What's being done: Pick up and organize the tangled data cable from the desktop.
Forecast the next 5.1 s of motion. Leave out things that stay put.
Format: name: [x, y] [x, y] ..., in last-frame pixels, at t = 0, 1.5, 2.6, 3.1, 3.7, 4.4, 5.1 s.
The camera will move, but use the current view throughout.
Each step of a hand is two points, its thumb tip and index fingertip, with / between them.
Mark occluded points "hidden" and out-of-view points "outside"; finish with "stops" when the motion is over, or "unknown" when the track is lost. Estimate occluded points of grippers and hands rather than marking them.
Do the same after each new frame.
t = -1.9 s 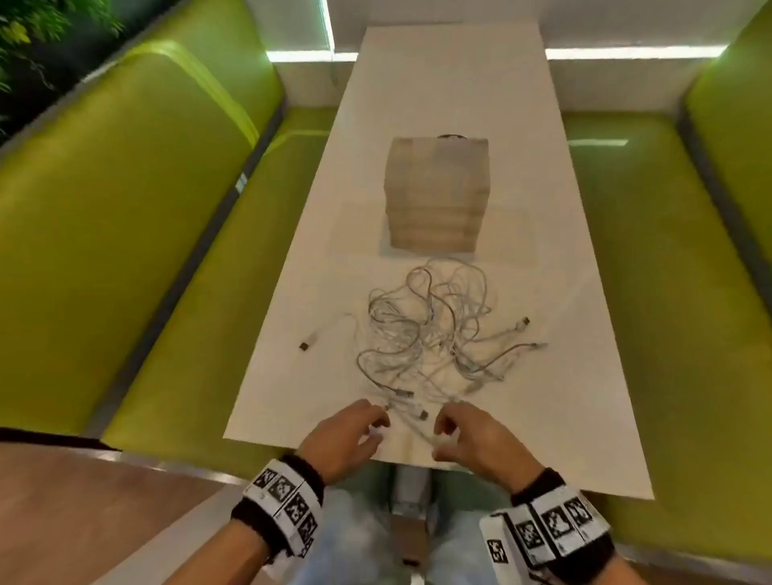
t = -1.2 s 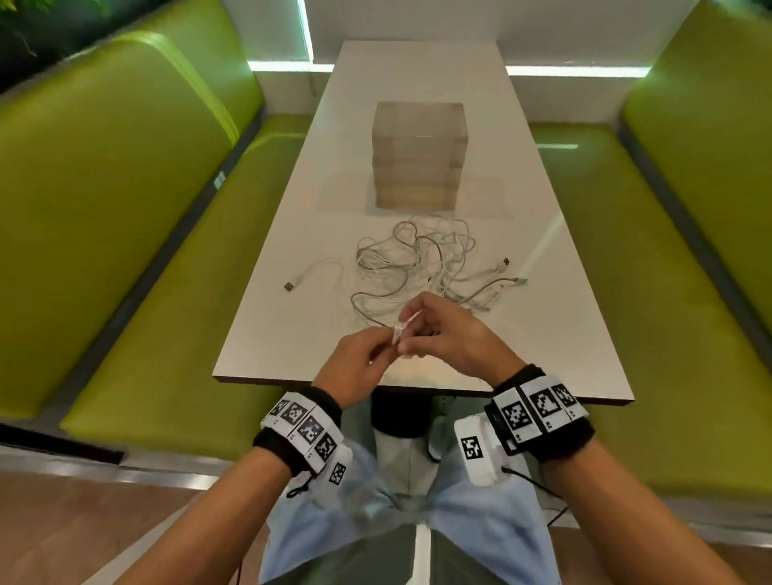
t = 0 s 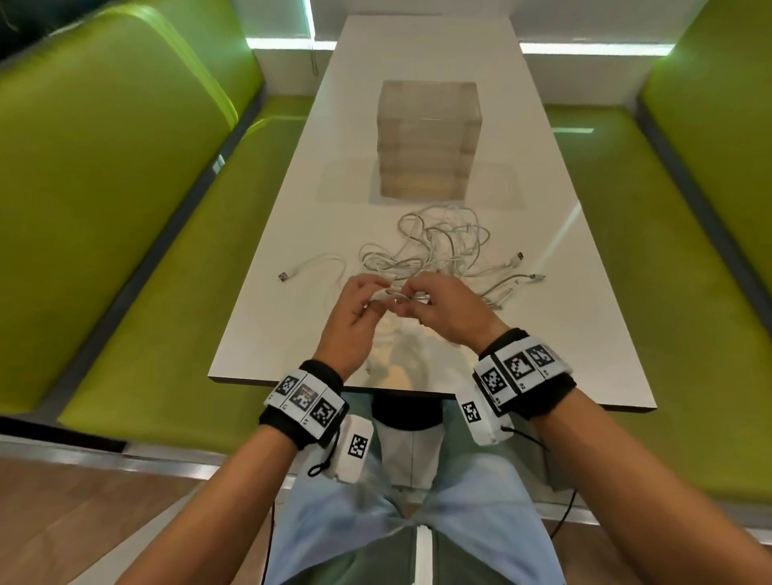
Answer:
tangled pile of white and grey data cables: [432, 253] [430, 262] [428, 263] [415, 262] [425, 273] [413, 267] [423, 264]
white USB data cable bunch: [386, 296] [390, 291] [384, 275] [366, 271] [397, 288] [369, 257] [388, 261]
left hand: [385, 298]/[399, 303] [421, 296]/[398, 294] [409, 267]/[413, 265] [384, 257]/[376, 285] [417, 287]/[400, 309] [391, 267]/[391, 245] [407, 264]/[393, 263]
right hand: [396, 307]/[402, 309] [410, 282]/[415, 283] [396, 282]/[408, 280] [412, 271]/[414, 263] [405, 289]/[415, 277] [413, 271]/[424, 265] [398, 284]/[402, 275]

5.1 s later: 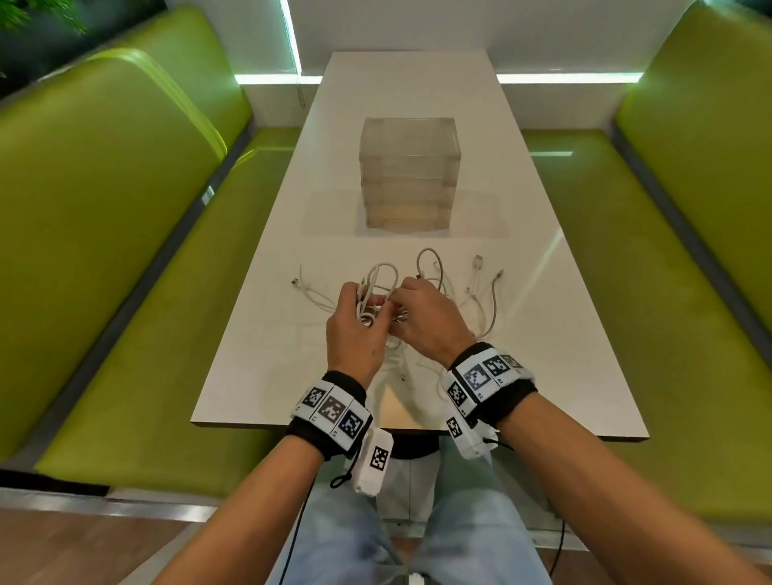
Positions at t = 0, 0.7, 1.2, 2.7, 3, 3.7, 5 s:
tangled pile of white and grey data cables: [408, 299] [396, 293] [404, 300] [423, 317] [423, 317] [423, 315] [426, 305]
white USB data cable bunch: [372, 299] [346, 291] [361, 288] [346, 412] [361, 418] [340, 406] [373, 369]
left hand: [391, 300]/[376, 301] [377, 293]/[358, 290] [371, 292]/[366, 317] [344, 330]/[355, 356] [370, 342]/[378, 369] [337, 324]/[351, 338] [366, 319]/[386, 332]
right hand: [383, 320]/[388, 310] [397, 299]/[399, 290] [414, 310]/[413, 295] [406, 462]/[395, 444] [390, 409]/[384, 377] [468, 361]/[479, 354] [390, 384]/[403, 337]

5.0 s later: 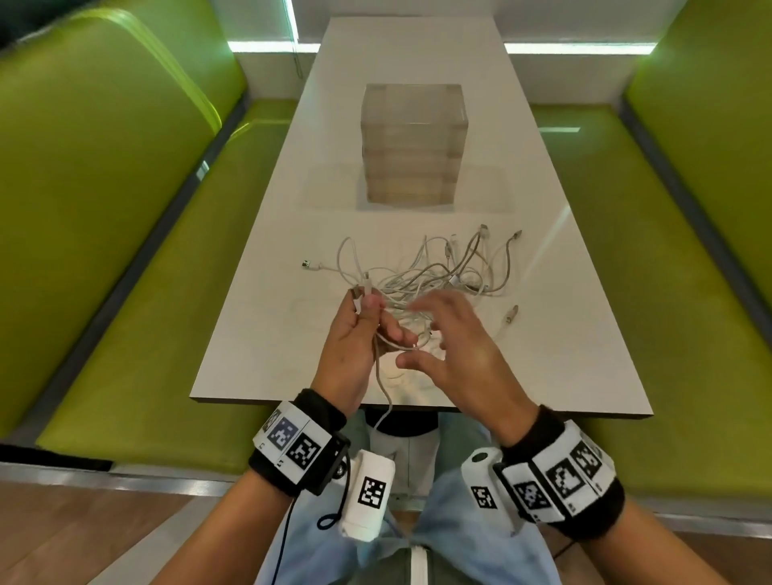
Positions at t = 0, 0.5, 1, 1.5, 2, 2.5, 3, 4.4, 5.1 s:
tangled pile of white and grey data cables: [432, 277] [423, 279] [420, 280] [427, 272] [415, 273] [421, 266] [410, 269] [422, 265] [423, 275]
white USB data cable bunch: [376, 344] [336, 318] [311, 305] [387, 302] [337, 302] [360, 298] [310, 290] [313, 282] [345, 294]
left hand: [369, 292]/[389, 306] [346, 275]/[352, 270] [297, 266]/[306, 264] [410, 299]/[411, 297] [334, 261]/[344, 287] [391, 284]/[391, 307] [331, 257]/[333, 291] [319, 236]/[330, 264] [382, 277]/[384, 302]
right hand: [393, 359]/[407, 311] [398, 332]/[413, 347] [430, 321]/[432, 329] [411, 295]/[414, 312] [414, 302]/[413, 304] [416, 292]/[413, 292] [432, 275]/[418, 271] [392, 301]/[401, 309] [404, 282]/[401, 281]

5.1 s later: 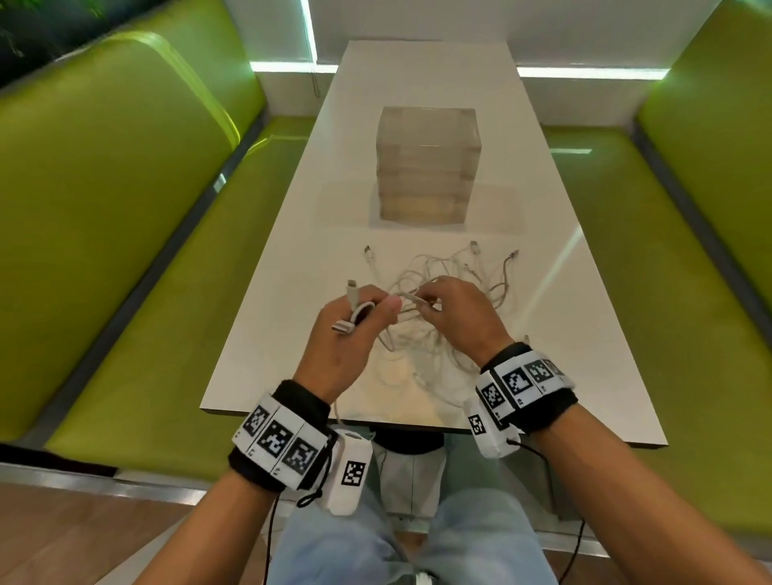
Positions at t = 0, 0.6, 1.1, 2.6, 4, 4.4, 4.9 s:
tangled pile of white and grey data cables: [434, 296] [431, 298] [420, 303] [423, 291] [418, 319] [413, 315] [442, 317]
white USB data cable bunch: [357, 314] [377, 313] [346, 305] [325, 279] [285, 281] [283, 279] [337, 313]
left hand: [394, 297]/[396, 322] [403, 306]/[399, 310] [365, 284]/[356, 304] [347, 258]/[355, 279] [300, 256]/[316, 274] [297, 253]/[313, 274] [352, 291]/[359, 309]
right hand: [414, 301]/[411, 300] [404, 308]/[395, 307] [410, 300]/[412, 289] [453, 295]/[447, 289] [400, 310]/[391, 286] [425, 273]/[420, 275] [425, 405]/[414, 399]

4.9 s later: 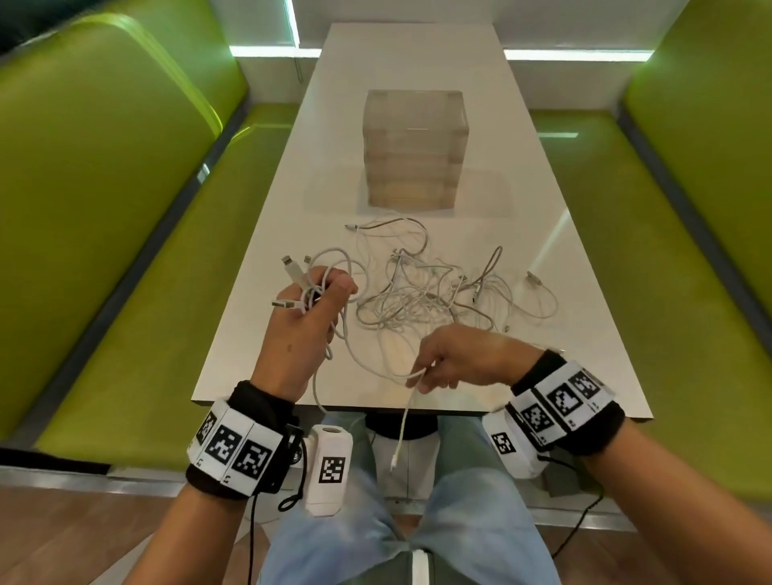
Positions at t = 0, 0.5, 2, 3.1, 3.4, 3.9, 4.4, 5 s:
tangled pile of white and grey data cables: [422, 293] [422, 293] [422, 293] [422, 293] [422, 293] [422, 293] [441, 292] [442, 306]
white USB data cable bunch: [328, 299] [364, 328] [352, 351] [351, 353] [353, 354] [368, 345] [380, 331] [407, 317]
left hand: [342, 276]/[350, 294] [388, 317]/[378, 321] [353, 274]/[384, 282] [354, 266]/[359, 272] [320, 254]/[353, 282] [354, 285]/[365, 294] [375, 294]/[385, 291] [408, 291]/[418, 285]
right hand: [418, 389]/[408, 383] [381, 353]/[368, 279] [385, 393]/[384, 384] [358, 365]/[356, 382] [368, 376]/[357, 387] [424, 328]/[427, 330] [541, 314]/[527, 316] [416, 275]/[428, 247]

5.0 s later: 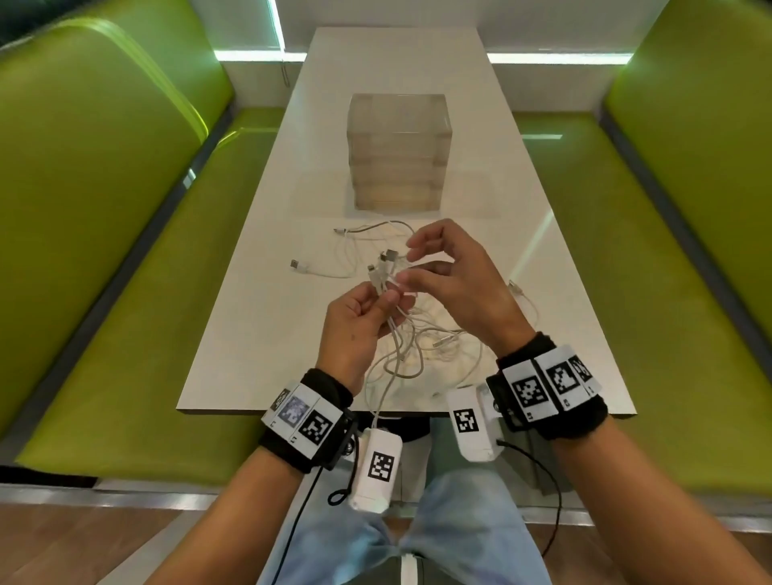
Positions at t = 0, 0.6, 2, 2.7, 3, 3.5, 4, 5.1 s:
tangled pile of white and grey data cables: [422, 308] [395, 301] [379, 296] [401, 302] [401, 302] [404, 304] [409, 304] [387, 304]
white USB data cable bunch: [392, 320] [287, 310] [281, 331] [324, 340] [341, 335] [334, 339] [351, 332] [286, 312]
left hand: [392, 294]/[403, 288] [247, 249]/[265, 257] [266, 260]/[275, 268] [317, 271]/[331, 285] [319, 273]/[337, 289] [310, 274]/[328, 294] [343, 284]/[354, 288] [252, 254]/[260, 255]
right hand: [400, 277]/[411, 249] [430, 282]/[425, 294] [399, 335]/[399, 339] [387, 369]/[378, 337] [352, 361]/[350, 385] [496, 290]/[495, 283] [503, 272]/[497, 270] [433, 291]/[426, 307]

